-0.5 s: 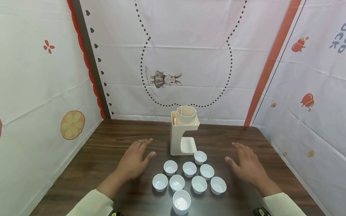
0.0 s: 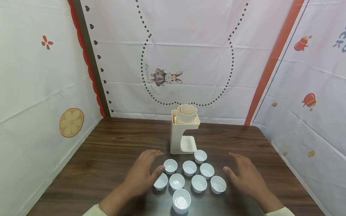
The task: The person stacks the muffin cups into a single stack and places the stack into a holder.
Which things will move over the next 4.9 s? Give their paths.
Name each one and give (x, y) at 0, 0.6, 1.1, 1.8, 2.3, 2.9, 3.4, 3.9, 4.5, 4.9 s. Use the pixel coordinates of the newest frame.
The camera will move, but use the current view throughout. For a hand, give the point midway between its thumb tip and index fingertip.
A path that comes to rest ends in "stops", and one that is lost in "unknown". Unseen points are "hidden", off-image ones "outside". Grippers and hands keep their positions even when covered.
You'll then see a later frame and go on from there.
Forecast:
white muffin cup: (218, 184) (218, 184) (218, 184) (218, 184) (219, 179) (207, 182) (195, 186) (185, 192) (182, 198) (182, 200)
left hand: (162, 160) (174, 186) (179, 199) (181, 201) stops
right hand: (225, 161) (219, 172) (214, 180) (213, 184) (214, 178) (203, 182) (190, 186) (179, 191) (178, 195) (183, 192)

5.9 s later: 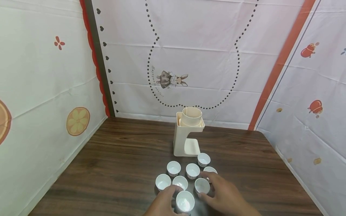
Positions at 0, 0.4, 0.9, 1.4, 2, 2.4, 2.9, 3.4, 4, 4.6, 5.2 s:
white muffin cup: (202, 187) (203, 186) (202, 187) (202, 188) (202, 190) (202, 190) (203, 188) (202, 187) (201, 187) (197, 188) (191, 192)
right hand: (197, 185) (198, 186) (198, 186) (199, 188) (198, 190) (197, 190) (198, 188) (198, 187) (196, 187) (192, 188) (186, 192)

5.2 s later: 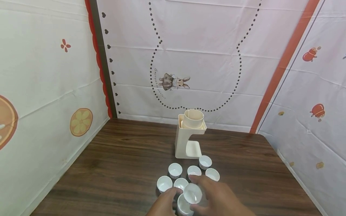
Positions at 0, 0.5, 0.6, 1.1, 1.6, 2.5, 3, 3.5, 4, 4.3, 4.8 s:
white muffin cup: (192, 194) (189, 197) (189, 198) (187, 203) stops
right hand: (187, 193) (183, 196) (183, 196) (185, 197) (191, 192) (205, 179) (208, 175) (209, 174) (208, 175) (210, 174) (205, 175)

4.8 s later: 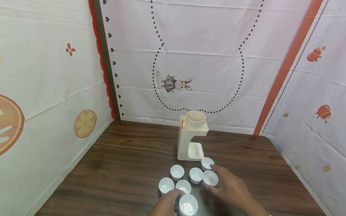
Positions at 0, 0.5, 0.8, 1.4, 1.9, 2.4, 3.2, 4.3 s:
white muffin cup: (210, 178) (205, 183) (203, 184) (199, 187) (195, 192) (192, 197) (188, 204) (189, 205)
right hand: (207, 177) (201, 182) (199, 183) (195, 187) (190, 192) (187, 197) (186, 199) (195, 185)

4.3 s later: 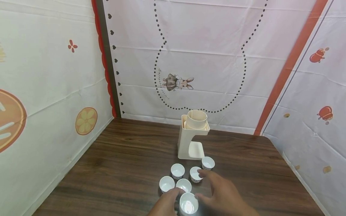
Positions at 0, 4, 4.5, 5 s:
white muffin cup: (208, 163) (205, 166) (200, 172) (197, 181)
right hand: (196, 184) (203, 165) (200, 171) (195, 181)

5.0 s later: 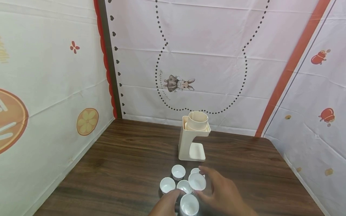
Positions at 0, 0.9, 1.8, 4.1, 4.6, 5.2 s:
white muffin cup: (197, 182) (192, 197) (190, 205) stops
right hand: (196, 182) (189, 197) (191, 195) (195, 174) (195, 174) (198, 173)

